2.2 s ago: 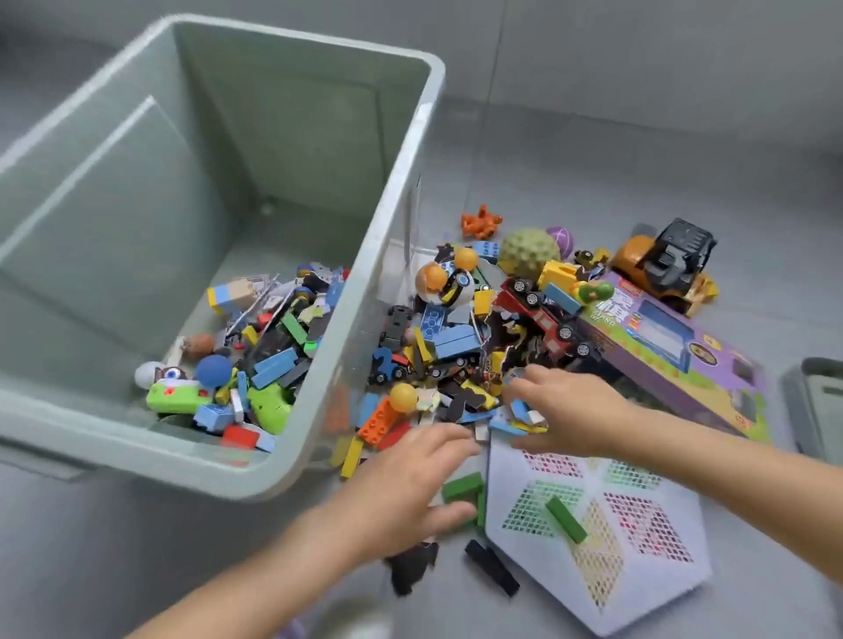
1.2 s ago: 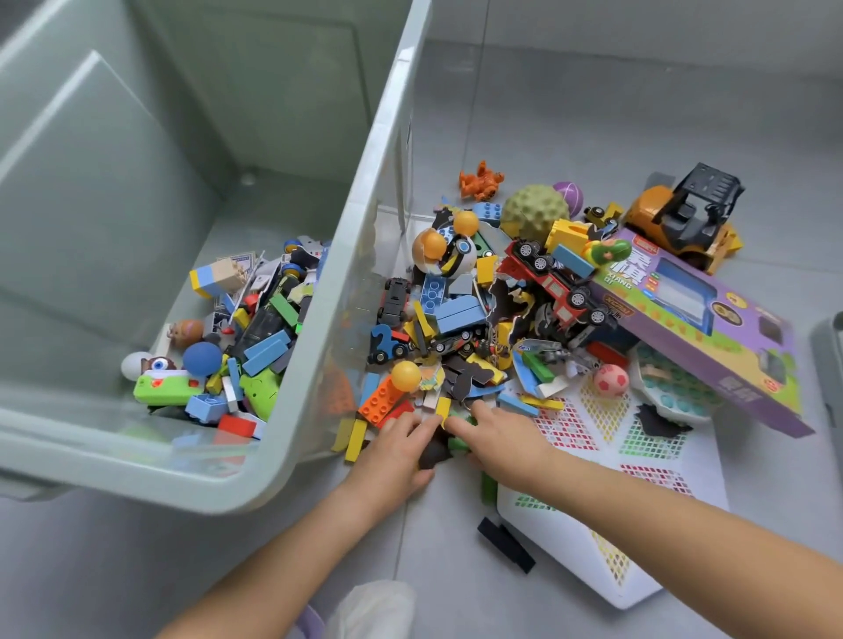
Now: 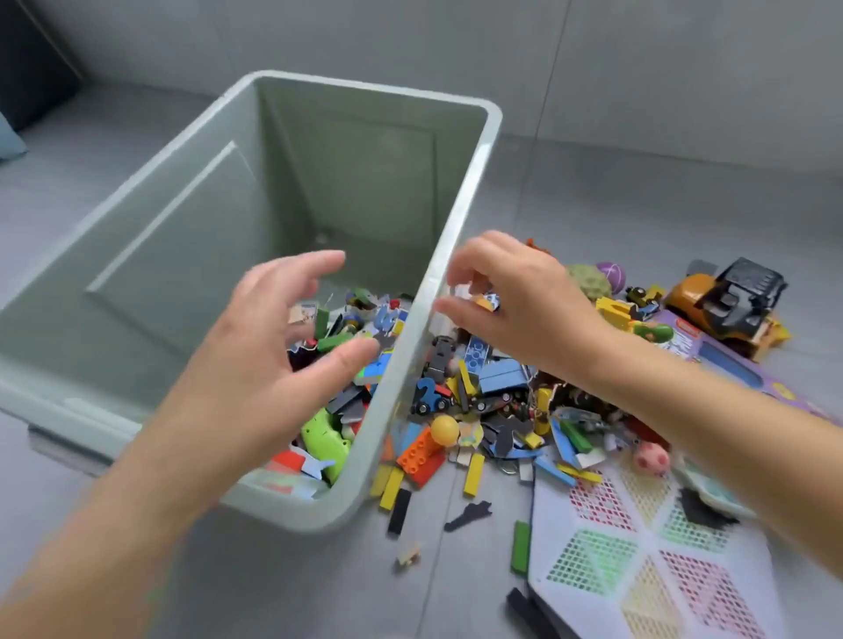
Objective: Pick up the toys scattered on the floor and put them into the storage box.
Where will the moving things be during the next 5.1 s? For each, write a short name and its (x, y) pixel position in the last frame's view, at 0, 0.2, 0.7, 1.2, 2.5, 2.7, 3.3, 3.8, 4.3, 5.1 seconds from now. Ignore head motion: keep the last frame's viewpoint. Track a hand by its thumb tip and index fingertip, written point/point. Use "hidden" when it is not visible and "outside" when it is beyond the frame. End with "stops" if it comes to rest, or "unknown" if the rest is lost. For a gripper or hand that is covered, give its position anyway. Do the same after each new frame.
orange studded brick: (419, 451) (419, 451) (419, 451) (419, 451) (419, 451) (419, 449) (420, 444) (430, 447) (443, 468) (359, 232)
long black blocks: (532, 614) (532, 614) (515, 599) (486, 539) (305, 235) hidden hidden hidden hidden hidden
green domino block: (520, 547) (520, 547) (520, 547) (520, 547) (520, 547) (520, 547) (484, 522) (486, 502) (498, 495) (438, 264)
yellow domino block: (473, 474) (473, 474) (473, 474) (473, 474) (473, 474) (473, 474) (473, 483) hidden hidden (463, 235)
left hand: (372, 350)/(350, 251) (554, 523)/(557, 458) (423, 546)/(421, 482) (436, 526)/(446, 511) (455, 477)/(462, 468) (450, 461)/(456, 453) (433, 480)/(431, 452) (433, 461)/(431, 428) (451, 474)/(440, 458) (420, 268)/(373, 241)
right hand: (436, 302)/(450, 284) (523, 542)/(524, 501) outside/(545, 616) (493, 544)/(498, 545) (295, 240)/(343, 249) (428, 243)/(445, 262) (492, 530)/(458, 482) (502, 499)/(489, 478) (500, 494)/(501, 484) (385, 273)/(406, 261)

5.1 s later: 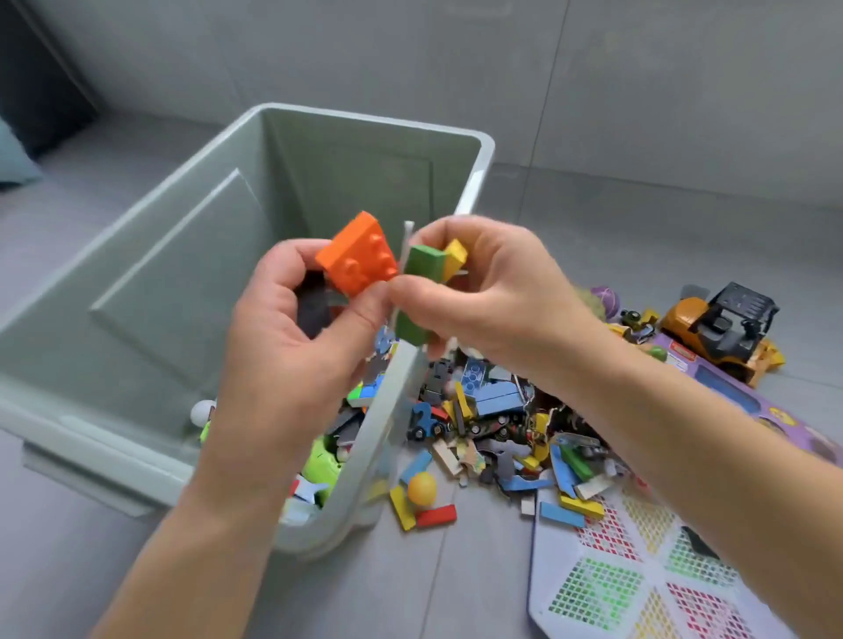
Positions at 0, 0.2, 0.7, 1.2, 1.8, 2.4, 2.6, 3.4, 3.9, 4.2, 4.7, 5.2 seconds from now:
orange studded brick: (358, 256) (302, 332) (290, 314) stops
yellow-orange ball: (421, 489) (421, 489) hidden hidden (456, 489) (343, 356) (262, 352) (260, 344) stops
yellow domino block: (453, 258) (355, 313) hidden hidden hidden hidden hidden hidden hidden hidden hidden hidden
red domino block: (436, 516) (436, 516) hidden hidden (475, 482) (379, 312) (293, 323) (259, 363) stops
bunch of blue, yellow and black pieces: hidden hidden (569, 509) (561, 472) (578, 494) (453, 295) (328, 294) hidden hidden hidden hidden hidden
yellow domino block: (402, 507) (402, 507) (402, 507) (402, 507) (402, 507) (402, 507) (402, 507) (413, 494) (427, 486) (435, 481) (449, 473) (463, 475)
blue domino block: (415, 465) (415, 465) (415, 465) (415, 465) (415, 465) (415, 465) (415, 465) (415, 465) (443, 470) (442, 470) (455, 489) (470, 511)
green and white domino blocks: hidden hidden hidden hidden hidden (584, 475) (584, 475) (584, 475) (568, 470) (551, 483) (506, 483) (509, 472)
left hand: (410, 288)/(366, 263) (329, 344)/(274, 256) (485, 514)/(485, 447) (426, 513)/(437, 499) (484, 491)/(479, 477) (423, 339)/(391, 299) (309, 345)/(273, 301) (431, 535)/(417, 499) (420, 544)/(449, 523) (455, 509)/(457, 482) (447, 482)/(440, 479) (467, 485)/(470, 481)
right hand: (378, 293)/(398, 282) (308, 329)/(343, 273) (523, 462)/(533, 431) (561, 526)/(555, 472) (576, 509)/(574, 483) (426, 308)/(433, 266) (291, 304)/(309, 260) (682, 577)/(638, 530) (597, 497)/(585, 476) (564, 491)/(572, 482) (517, 494)/(527, 478) (509, 479)/(522, 468)

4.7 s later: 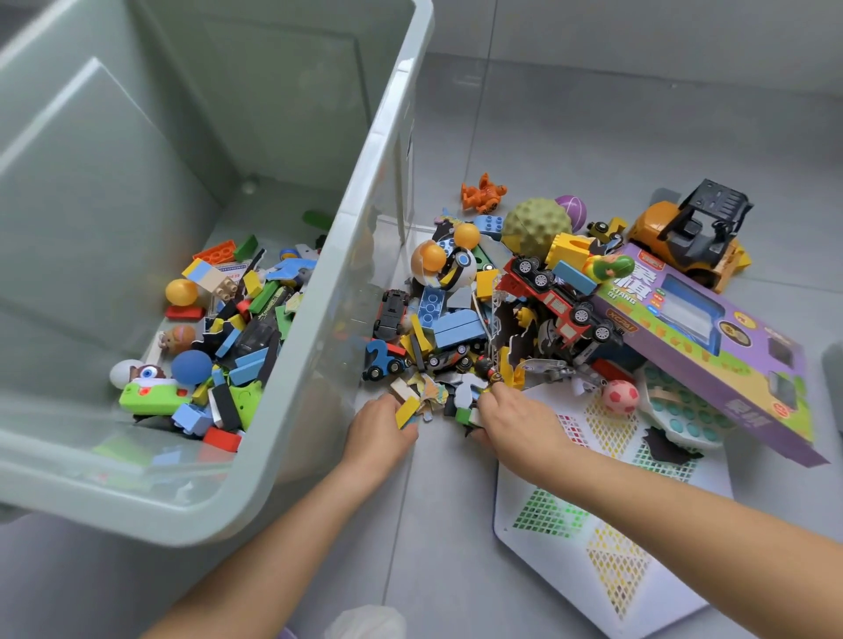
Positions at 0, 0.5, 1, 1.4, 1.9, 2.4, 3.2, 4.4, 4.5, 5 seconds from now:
yellow domino block: (407, 411) (420, 413) (186, 214) hidden hidden hidden hidden hidden hidden hidden
blue domino block: (413, 429) (429, 449) (276, 282) hidden hidden hidden hidden hidden hidden hidden
green and white domino blocks: (466, 416) (467, 407) (284, 168) hidden hidden hidden hidden hidden hidden hidden
bunch of flat animal puzzle pieces: hidden hidden hidden (447, 395) (447, 395) (451, 391) (437, 404) (392, 256) (247, 208) hidden
left hand: (409, 419)/(401, 416) (427, 421)/(431, 416) (296, 245)/(307, 227) (166, 265)/(103, 180) (428, 410)/(427, 380) (455, 416)/(444, 381) (448, 440)/(429, 377) (414, 269)/(400, 214) (277, 230)/(225, 162) (286, 291)/(274, 220)
right hand: (480, 423)/(491, 406) (471, 411)/(485, 397) (333, 257)/(336, 262) (334, 184)/(342, 136) (495, 428)/(481, 397) (469, 433)/(476, 376) (457, 427)/(441, 371) (393, 296)/(382, 228) (245, 262)/(215, 179) (417, 217)/(414, 196)

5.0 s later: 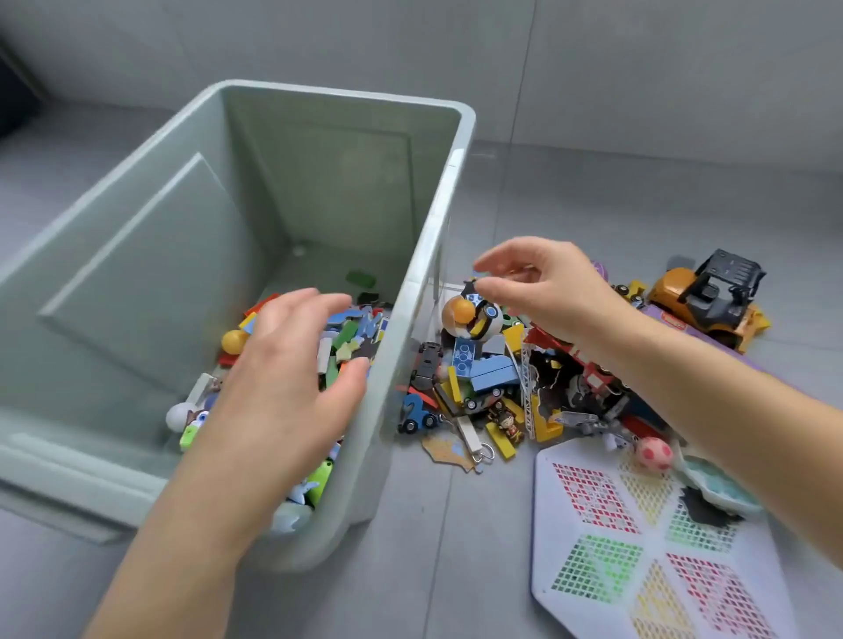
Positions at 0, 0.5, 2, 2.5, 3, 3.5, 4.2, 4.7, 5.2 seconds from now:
silver robot toy: hidden hidden (583, 400) (583, 400) (596, 388) (601, 390) (252, 259) (292, 302) (325, 340)
left hand: (368, 346)/(359, 288) (543, 463)/(520, 401) (487, 462)/(463, 410) (505, 444)/(486, 386) (538, 429)/(536, 412) (530, 405)/(524, 378) (238, 297)/(210, 273) (577, 230)/(569, 164) (499, 407)/(497, 359)
right hand: (470, 284)/(467, 267) (633, 411)/(660, 350) (364, 243)/(363, 220) (577, 438)/(558, 372) (579, 426)/(580, 398) (597, 388)/(608, 377) (261, 318)/(286, 280) (565, 235)/(584, 187) (540, 406)/(527, 350)

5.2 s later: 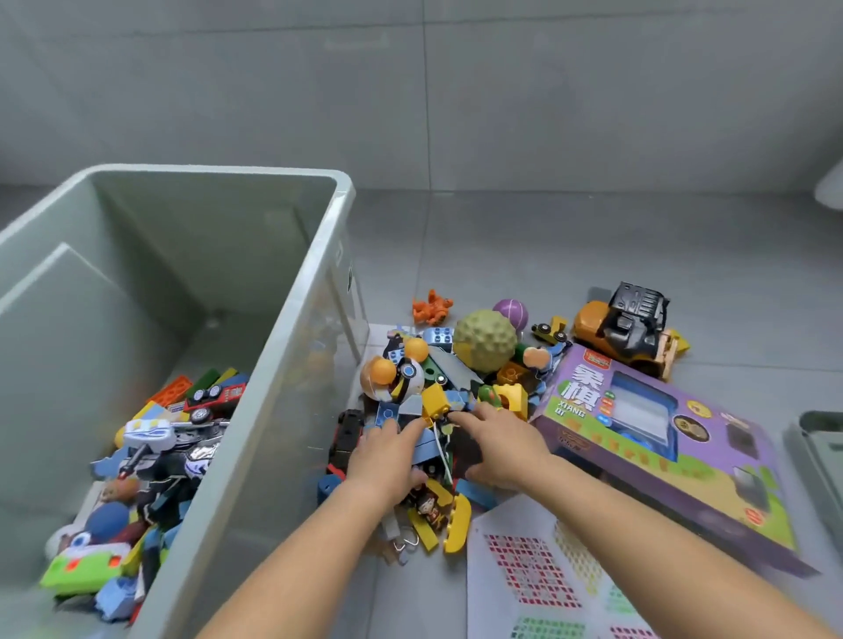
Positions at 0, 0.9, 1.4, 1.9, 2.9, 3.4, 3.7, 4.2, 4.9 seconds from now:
light blue curved brick: (424, 445) (413, 382) (174, 167) (205, 384) (236, 342) (249, 325) stops
orange and yellow toy with black flat piece: (464, 441) (489, 389) (326, 269) (223, 436) hidden hidden hidden hidden hidden
yellow curved brick: (457, 523) (457, 523) (457, 523) (457, 523) (457, 523) (449, 506) (445, 502) (433, 445) (133, 391)
yellow-orange brick: (492, 470) (492, 470) (492, 470) (492, 470) (492, 470) (492, 470) (492, 470) (473, 449) (94, 323)
small pink soccer ball: (580, 514) (580, 514) (580, 514) (578, 516) (575, 520) (557, 523) (547, 524) (443, 477) (162, 349)
left hand: (426, 476)/(422, 421) (436, 394)/(404, 357) (184, 190)/(125, 113) (172, 378)/(121, 310) (437, 501)/(436, 472) (460, 521)/(433, 497) (446, 516)/(436, 502) (448, 461)/(434, 464) (98, 422)/(79, 411)
right hand: (468, 469)/(451, 408) (477, 402)/(485, 369) (308, 282)/(334, 237) (201, 357)/(212, 268) (585, 542)/(591, 518) (564, 516)/(562, 504) (535, 524)/(535, 502) (468, 487)/(469, 428) (113, 392)/(52, 302)

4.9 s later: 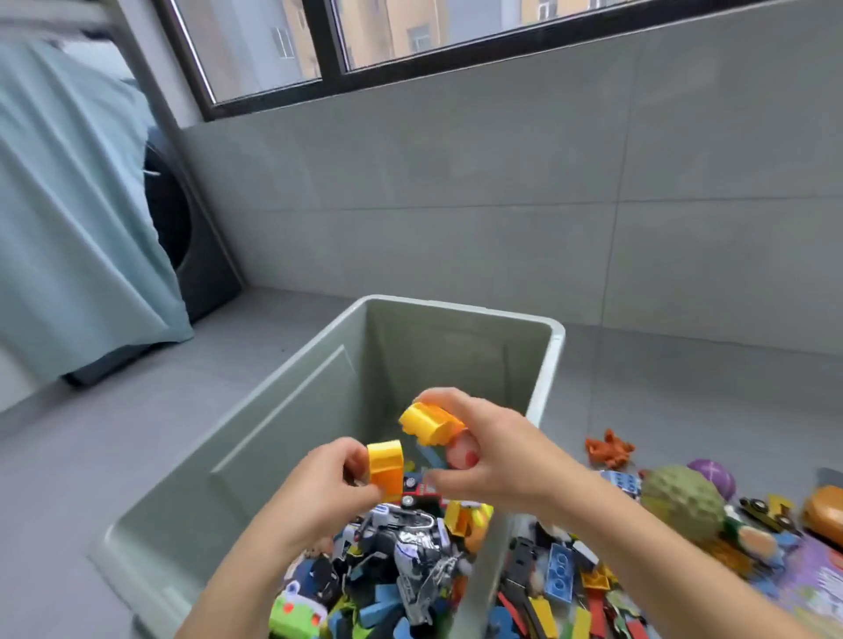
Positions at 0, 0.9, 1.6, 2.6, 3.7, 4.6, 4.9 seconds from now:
yellow curved brick: (385, 469) (386, 582) stops
bunch of small yellow and black toys: hidden outside outside (648, 618) hidden hidden hidden
left hand: (380, 491)/(372, 479) outside outside outside (459, 488)/(464, 449) outside outside
right hand: (429, 475)/(410, 404) outside/(659, 625) outside/(621, 604) outside/(637, 615) (488, 424)/(493, 402) outside outside

